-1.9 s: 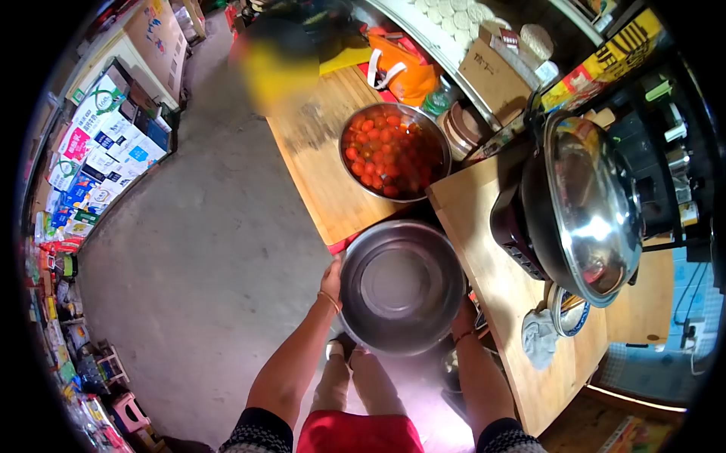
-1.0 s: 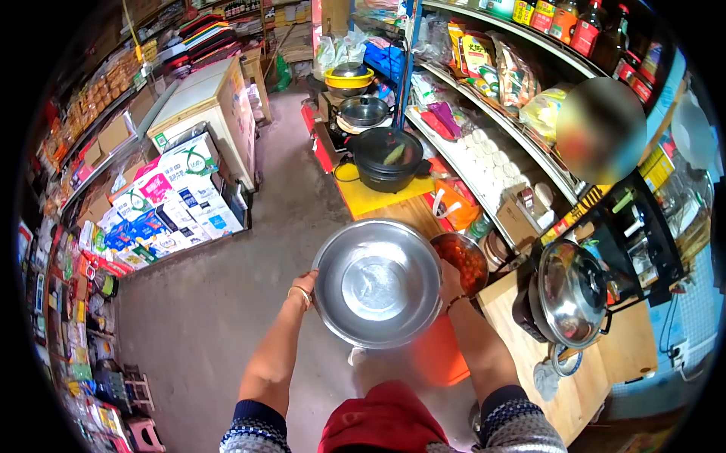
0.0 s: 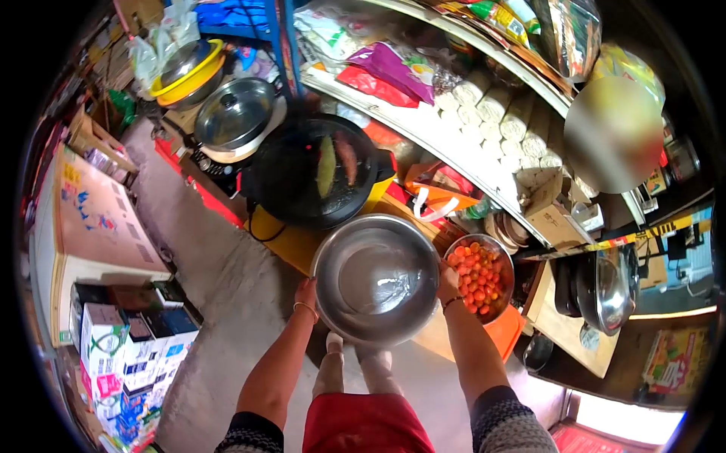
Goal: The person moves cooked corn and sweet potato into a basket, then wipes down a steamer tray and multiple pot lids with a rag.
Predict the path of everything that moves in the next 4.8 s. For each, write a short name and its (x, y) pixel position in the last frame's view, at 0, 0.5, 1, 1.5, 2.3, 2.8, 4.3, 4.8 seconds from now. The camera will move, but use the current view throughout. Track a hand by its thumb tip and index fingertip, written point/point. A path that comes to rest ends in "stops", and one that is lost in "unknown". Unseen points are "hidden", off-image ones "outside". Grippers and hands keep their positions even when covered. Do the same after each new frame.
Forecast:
left hand: (315, 280)/(316, 280) (321, 271)/(321, 270) (324, 264)/(323, 261) (391, 270)/(377, 258) (568, 364)/(564, 351) (570, 383)/(569, 369) (525, 320)/(521, 310) (524, 318)/(519, 308)
right hand: (439, 259)/(432, 256) (462, 314)/(456, 316) (466, 321)/(460, 324) (517, 334)/(509, 332) (574, 367)/(572, 354) (571, 381)/(568, 369) (515, 275)/(513, 273) (517, 272)/(517, 268)

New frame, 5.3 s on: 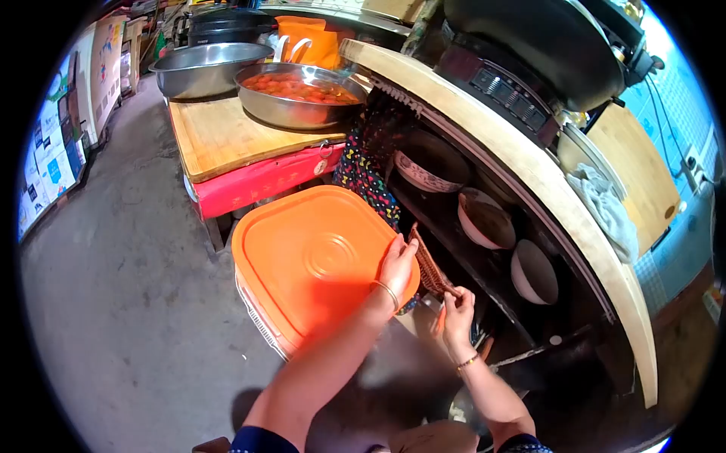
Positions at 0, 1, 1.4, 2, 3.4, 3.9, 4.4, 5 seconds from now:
hexagonal wicker basket: (431, 266) (398, 283) (362, 247) hidden outside outside outside outside
glass pot lid with black handle: (230, 15) (230, 15) (230, 15) (230, 15) (230, 15) (230, 15) (232, 3) (215, 25)
left hand: (416, 241)/(401, 237) (351, 280)/(358, 252) (301, 247)/(314, 235) unknown
right hand: (447, 295)/(451, 291) (481, 349)/(485, 335) (457, 252)/(425, 245) unknown

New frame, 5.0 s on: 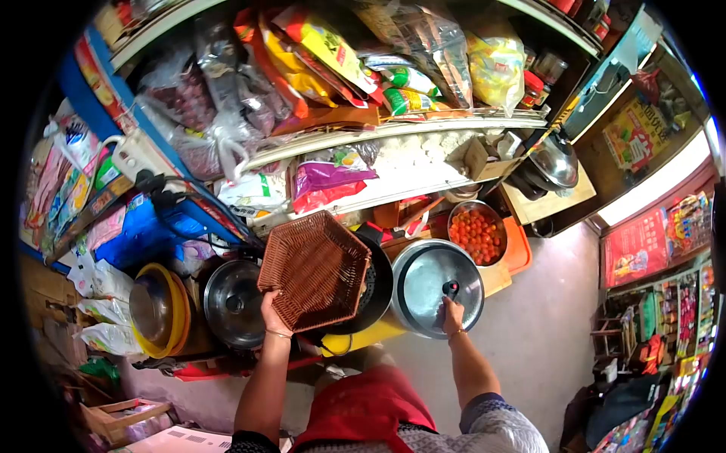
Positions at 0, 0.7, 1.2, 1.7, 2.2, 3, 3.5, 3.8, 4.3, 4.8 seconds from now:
hexagonal wicker basket: (314, 271) (310, 270) (281, 285) (277, 293) (298, 293) (317, 294) (301, 301) (300, 300) (335, 283) (370, 273)
yellow corn cob: (348, 274) (348, 274) (348, 274) (330, 265) (327, 257) (313, 299) (296, 310) (296, 307) (329, 290) (364, 282)
reddish sweet potato: (351, 255) (351, 255) (351, 255) (351, 255) hidden hidden (334, 249) (340, 249) (329, 261) (379, 257)
left hand: (275, 290)/(287, 279) (274, 289)/(285, 277) (262, 308)/(242, 292) (257, 315)/(243, 305) (276, 308)/(266, 297) (290, 313)/(293, 298) (270, 328)/(275, 315) (272, 324)/(278, 311) (300, 302)/(306, 284) (328, 286)/(341, 275)
right hand: (443, 297)/(444, 301) (437, 289)/(449, 285) (359, 285)/(366, 268) (341, 274)/(346, 257) (332, 281)/(332, 254) (329, 272)/(330, 255) (346, 262)/(346, 240) (346, 260)/(347, 247) (340, 279)/(342, 255) (425, 268)/(421, 255)

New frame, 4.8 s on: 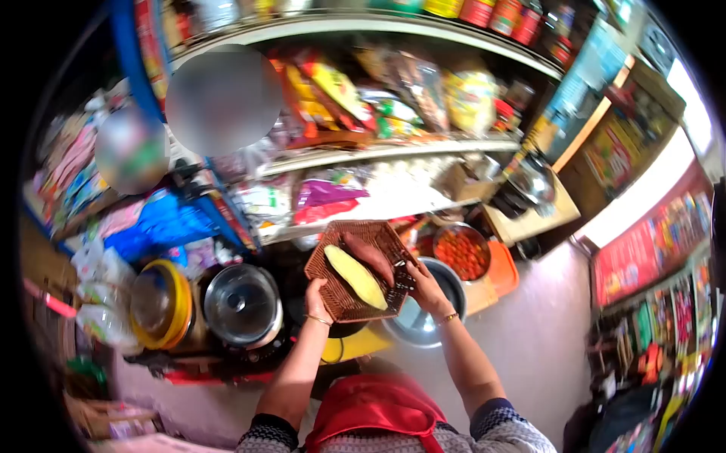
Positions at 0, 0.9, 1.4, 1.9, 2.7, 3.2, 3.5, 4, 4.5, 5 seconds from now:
hexagonal wicker basket: (361, 270) (588, 313) (598, 273) (592, 249) (537, 258) (510, 248) (512, 246) (509, 240) (492, 229) hidden
yellow corn cob: (355, 276) (588, 316) (598, 274) (595, 251) (540, 261) (512, 249) (514, 248) (510, 239) (498, 226) hidden
reddish sweet potato: (369, 256) (597, 312) (604, 270) (596, 244) (539, 253) (513, 244) (515, 243) hidden hidden hidden
left hand: (324, 279)/(336, 271) (575, 303)/(573, 288) (587, 267)/(583, 257) (585, 252)/(578, 242) (537, 269)/(527, 266) (509, 254)/(503, 250) (510, 251)/(505, 247) (509, 245)/(501, 243) (509, 252)/(504, 248) (510, 252)/(504, 249)
right hand: (408, 266)/(405, 257) (603, 329)/(604, 323) (609, 286)/(609, 281) (602, 254)/(600, 248) (547, 256)/(542, 252) (518, 243)/(515, 245) (520, 242)/(514, 243) (514, 233)/(509, 235) (505, 223)/(501, 226) (483, 217)/(478, 220)

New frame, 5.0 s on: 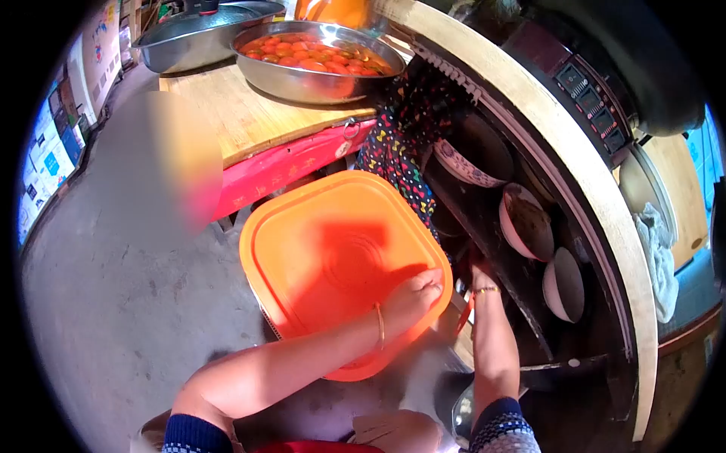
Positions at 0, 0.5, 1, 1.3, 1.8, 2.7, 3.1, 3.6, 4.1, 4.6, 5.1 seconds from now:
light grey rag: (657, 260) (657, 260) (657, 260) (657, 260) (657, 260) (657, 260) (654, 250) (576, 131) hidden outside outside
left hand: (440, 283)/(440, 273) (406, 279)/(409, 266) (423, 167)/(406, 121) unknown
right hand: (485, 245)/(474, 241) (465, 214)/(454, 215) (573, 181)/(533, 149) unknown

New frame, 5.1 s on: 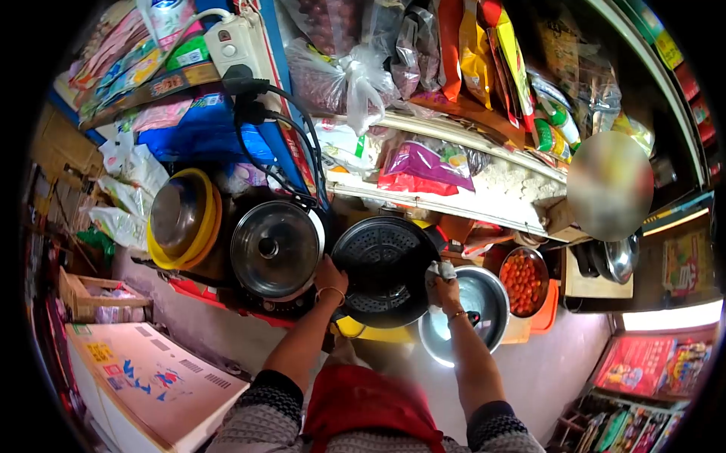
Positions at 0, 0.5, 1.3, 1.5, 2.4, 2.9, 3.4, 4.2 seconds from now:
light grey rag: (439, 277) (447, 285) (473, 323) (469, 330) (465, 320) (477, 314) (472, 316) (470, 288)
black perforated steamer tray: (383, 272) (392, 270) (452, 282) (464, 288) (474, 303) (474, 303) (469, 310) (401, 261)
left hand: (344, 272)/(327, 256) (344, 259)/(335, 245) (389, 288)/(432, 269) (388, 301)/(440, 287) (376, 322)/(436, 315) (380, 321)/(439, 315) (373, 327)/(431, 322) (323, 263)/(309, 234)
right hand: (435, 276)/(438, 271) (445, 286)/(446, 276) (496, 311)/(483, 306) (493, 318)/(484, 313) (492, 315)/(477, 307) (504, 312)/(486, 299) (498, 311)/(482, 297) (500, 275)/(482, 261)

